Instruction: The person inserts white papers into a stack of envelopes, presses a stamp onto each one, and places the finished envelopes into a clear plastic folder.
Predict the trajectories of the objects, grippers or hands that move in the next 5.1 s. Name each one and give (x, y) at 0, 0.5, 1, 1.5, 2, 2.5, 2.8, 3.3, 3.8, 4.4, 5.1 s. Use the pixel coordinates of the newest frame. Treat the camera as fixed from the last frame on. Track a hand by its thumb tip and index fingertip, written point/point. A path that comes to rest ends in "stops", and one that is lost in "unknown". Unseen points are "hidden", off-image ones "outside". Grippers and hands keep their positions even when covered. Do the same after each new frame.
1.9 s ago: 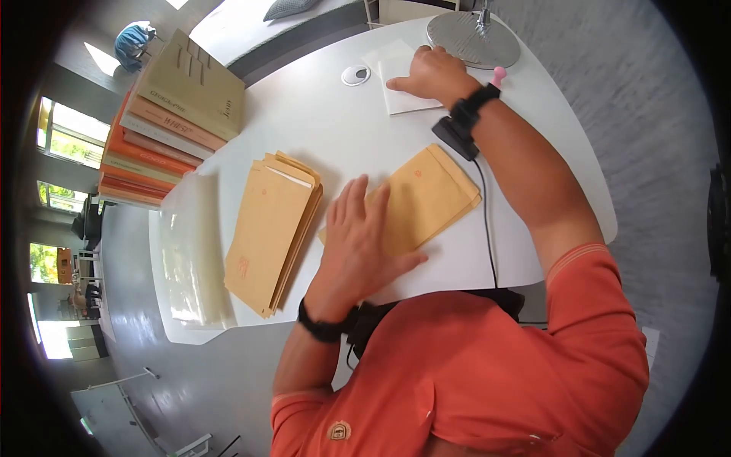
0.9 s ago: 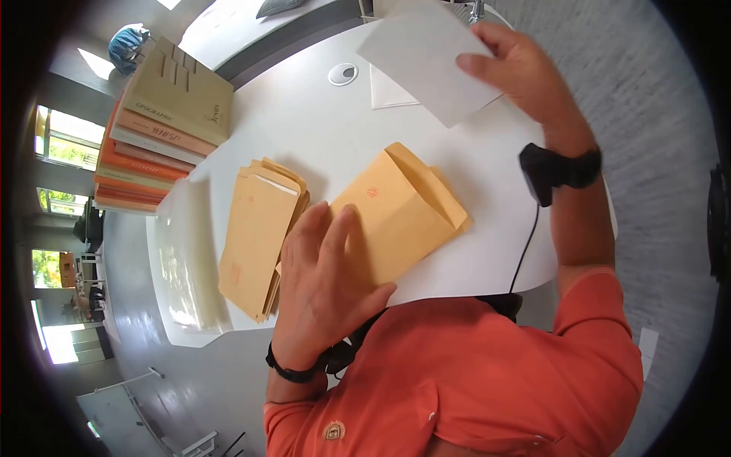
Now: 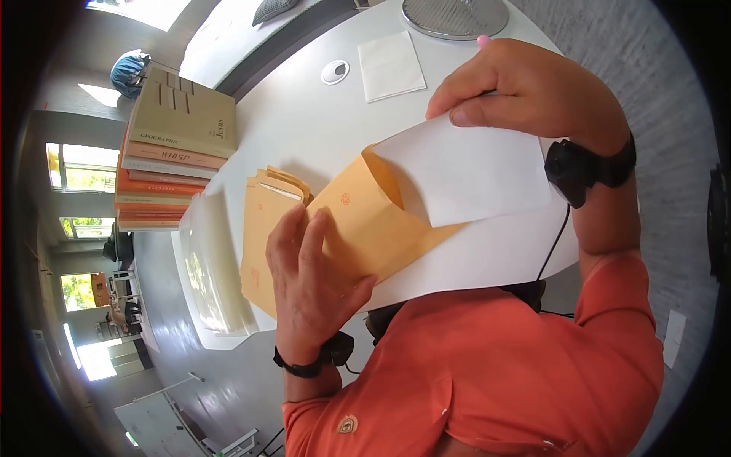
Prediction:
folded white paper: (468, 169) (445, 181) (377, 178) hidden hidden hidden hidden hidden hidden hidden hidden
folded white paper: (391, 66) (391, 66) (391, 66) (391, 66) (382, 66) (384, 101) (410, 131) (443, 190) (470, 230) (512, 218) (495, 232)
brown envelope: (360, 223) (366, 224) (349, 215) (305, 206) (273, 250) stops
brown envelope: (440, 235) (440, 235) (440, 235) (440, 235) (401, 225) (400, 235) (402, 247) (409, 271) (380, 257) (366, 237) (409, 253)
left hand: (364, 278)/(324, 213) (367, 276)/(329, 209) (355, 270)/(302, 207) (320, 267)/(264, 212) (413, 267)/(379, 205) (406, 273)/(388, 228) (404, 290)/(384, 244) (381, 316)/(371, 275) (363, 307)/(359, 286) (347, 298)/(344, 283) (403, 307)/(383, 276)
right hand: (459, 117)/(444, 120) (419, 149)/(400, 123) (384, 168)/(388, 152) (392, 116)/(394, 104) (399, 76)/(409, 49) (423, 112)/(407, 87) (460, 135)/(421, 112) (500, 204)/(458, 172) (505, 267)/(489, 208) (554, 238)/(546, 214) (530, 226)/(518, 193)

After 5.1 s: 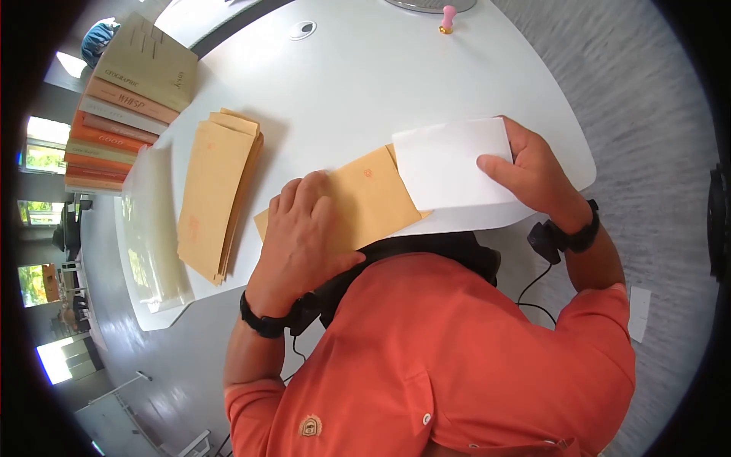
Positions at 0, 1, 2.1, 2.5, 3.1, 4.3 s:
folded white paper: (451, 163) (402, 133) hidden hidden hidden hidden
brown envelope: (356, 203) (348, 176) (205, 171) (216, 200) (233, 273) hidden
stack of brown envelopes: (219, 197) (219, 197) (219, 197) (217, 200) (239, 269) (330, 95)
left hand: (351, 259)/(330, 218) (357, 234)/(311, 170) (205, 211)/(153, 194) (195, 302)/(198, 307) (205, 311)/(214, 287) (274, 126)/(250, 92)
right hand: (487, 159)/(473, 132) (420, 133)/(428, 122) (279, 118)/(273, 105) (223, 137)/(243, 94) (221, 226)/(212, 174) (394, 90)/(386, 30)

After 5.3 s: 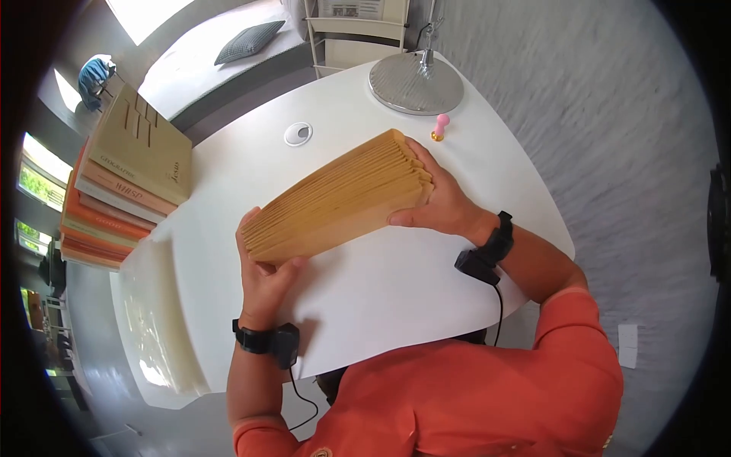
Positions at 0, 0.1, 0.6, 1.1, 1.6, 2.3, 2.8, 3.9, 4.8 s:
stack of brown envelopes: (337, 197) (335, 200) (331, 202) (334, 219) (329, 216) (330, 212) (337, 207) (342, 205) (346, 212)
left hand: (303, 256)/(258, 208) (305, 257)/(254, 206) (293, 252)/(258, 214) (291, 258)/(270, 223) (302, 253)/(270, 214) (296, 253)/(251, 209) (293, 248)/(271, 221) (275, 250)/(254, 224) (269, 254)/(261, 234)
right hand: (387, 228)/(392, 143) (386, 229)/(391, 143) (388, 235)/(385, 147) (399, 224)/(388, 175) (400, 211)/(392, 187) (390, 214)/(385, 172) (395, 213)/(390, 161) (392, 222)/(387, 150) (397, 221)/(393, 177)

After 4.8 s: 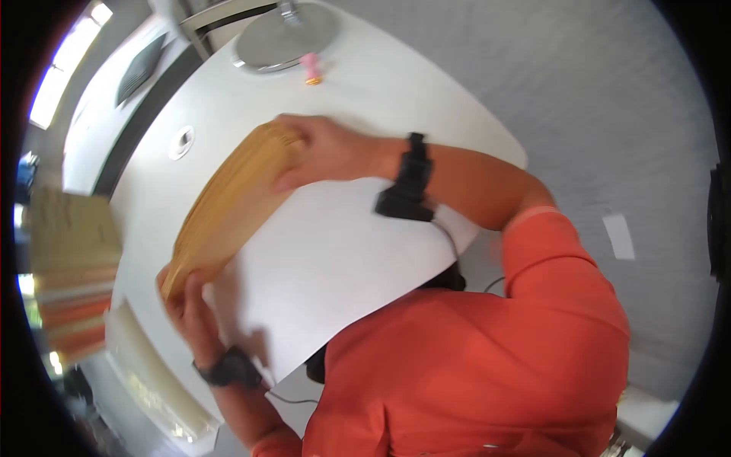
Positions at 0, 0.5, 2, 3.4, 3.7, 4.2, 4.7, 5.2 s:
brown envelope: hidden hidden (217, 208) (276, 224) (297, 224) (308, 220) (308, 221) (251, 220)
stack of brown envelopes: (232, 206) (225, 201) (218, 207) (281, 222) (302, 222) (320, 221) stops
left hand: (188, 277)/(175, 262) (206, 274)/(178, 251) (193, 269)/(177, 251) (270, 320)/(280, 289) (288, 333)/(297, 306) (281, 324)/(288, 311) (284, 272)/(284, 272) (221, 268)/(226, 268)
right hand: (279, 195)/(262, 149) (276, 197)/(251, 128) (276, 181)/(255, 121) (283, 149)/(253, 120) (300, 150)/(267, 126) (288, 136)/(258, 101) (396, 162)/(372, 153) (296, 68)/(302, 57)

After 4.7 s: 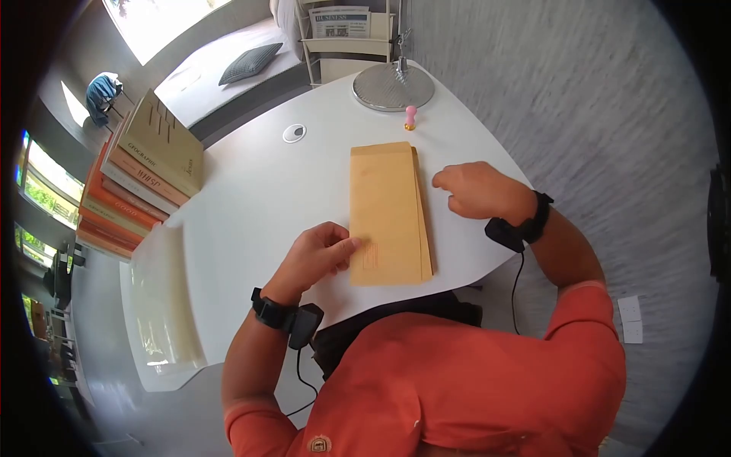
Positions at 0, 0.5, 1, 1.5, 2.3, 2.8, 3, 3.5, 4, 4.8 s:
brown envelope: hidden hidden hidden hidden hidden (382, 213) (385, 214) (315, 222) (306, 254) (307, 257)
brown envelope: (385, 215) (348, 199) (312, 232) (317, 240) (292, 242) (241, 238) (242, 205) stops
pink-handled brass stamp: (410, 118) (407, 117) (323, 127) (289, 186) (290, 164) (355, 136) (366, 140) (364, 125) (299, 196) (297, 202)
left hand: (357, 240)/(352, 246) (310, 220)/(313, 222) (278, 239)/(281, 226) (276, 240)/(280, 227) (251, 253)/(256, 244) (249, 252)/(240, 238) (369, 238)/(344, 217) (286, 225)/(290, 213) (288, 259)/(288, 251) (288, 261)/(289, 249)
right hand: (456, 194)/(441, 185) (403, 115)/(408, 108) (330, 115)/(338, 113) (285, 183)/(289, 178) (288, 167)/(288, 161) (355, 137)/(351, 126) (367, 141)/(363, 127) (369, 127)/(363, 111) (298, 194)/(296, 187) (292, 204)/(295, 197)

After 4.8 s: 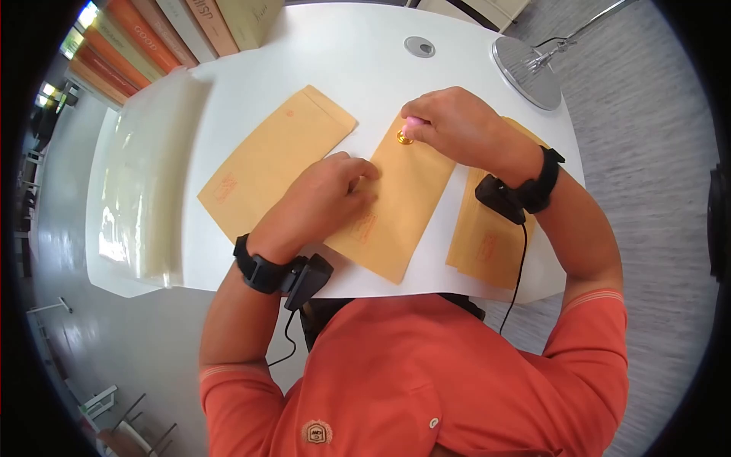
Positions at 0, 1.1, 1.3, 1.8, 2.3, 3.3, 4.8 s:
brown envelope: (397, 203) (283, 119) (262, 139) (262, 139) (262, 139) (262, 139) hidden
pink-handled brass stamp: (410, 129) (542, 138) (555, 143) (558, 154) (476, 125) (414, 120) (557, 149)
brown envelope: (491, 226) (491, 226) (491, 226) (494, 203) (404, 177) (402, 184) (287, 149)
brown envelope: hidden hidden hidden (487, 222) (487, 222) (487, 222) (411, 158)
left hand: (367, 195)/(369, 179) (277, 164)/(267, 133) (354, 165)/(352, 130) (465, 186)/(462, 161) (377, 170)/(372, 163) (376, 169)/(377, 161) (409, 159)/(414, 157)
right hand: (408, 128)/(410, 121) (548, 147)/(546, 130) (560, 149)/(559, 134) (560, 159)/(561, 144) (482, 129)/(479, 111) (414, 115)/(412, 107) (564, 156)/(560, 132)

